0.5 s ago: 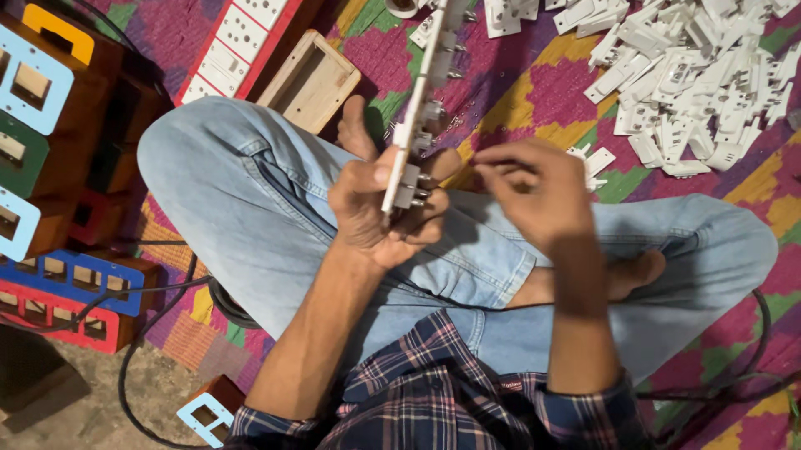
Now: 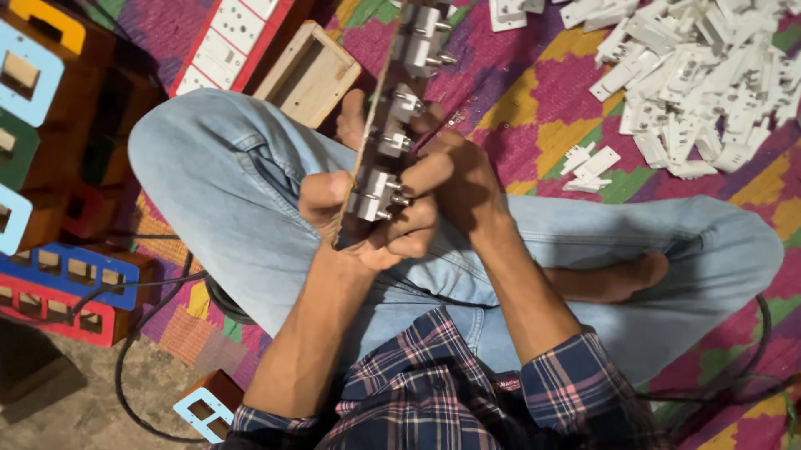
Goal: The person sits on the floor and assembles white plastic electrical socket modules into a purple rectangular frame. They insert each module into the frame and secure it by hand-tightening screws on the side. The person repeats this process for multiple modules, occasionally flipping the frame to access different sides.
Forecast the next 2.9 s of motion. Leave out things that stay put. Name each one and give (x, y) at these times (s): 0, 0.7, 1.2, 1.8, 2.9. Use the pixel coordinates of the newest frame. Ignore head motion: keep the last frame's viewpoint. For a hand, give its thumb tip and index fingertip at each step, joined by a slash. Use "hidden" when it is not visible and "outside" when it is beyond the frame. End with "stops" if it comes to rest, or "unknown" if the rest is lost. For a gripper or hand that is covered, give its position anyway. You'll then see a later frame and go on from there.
long frame plate with white socket modules: (396, 115) (427, 84) (507, 83) (501, 76) (491, 87)
left hand: (340, 195)/(360, 92) (378, 191)/(383, 110) (433, 182)/(495, 137) (435, 179)/(493, 134) (433, 180)/(489, 123)
right hand: (410, 151)/(410, 154) (486, 152)/(504, 140) (476, 200)/(508, 187) (461, 210)/(488, 191) (466, 199)/(517, 172)

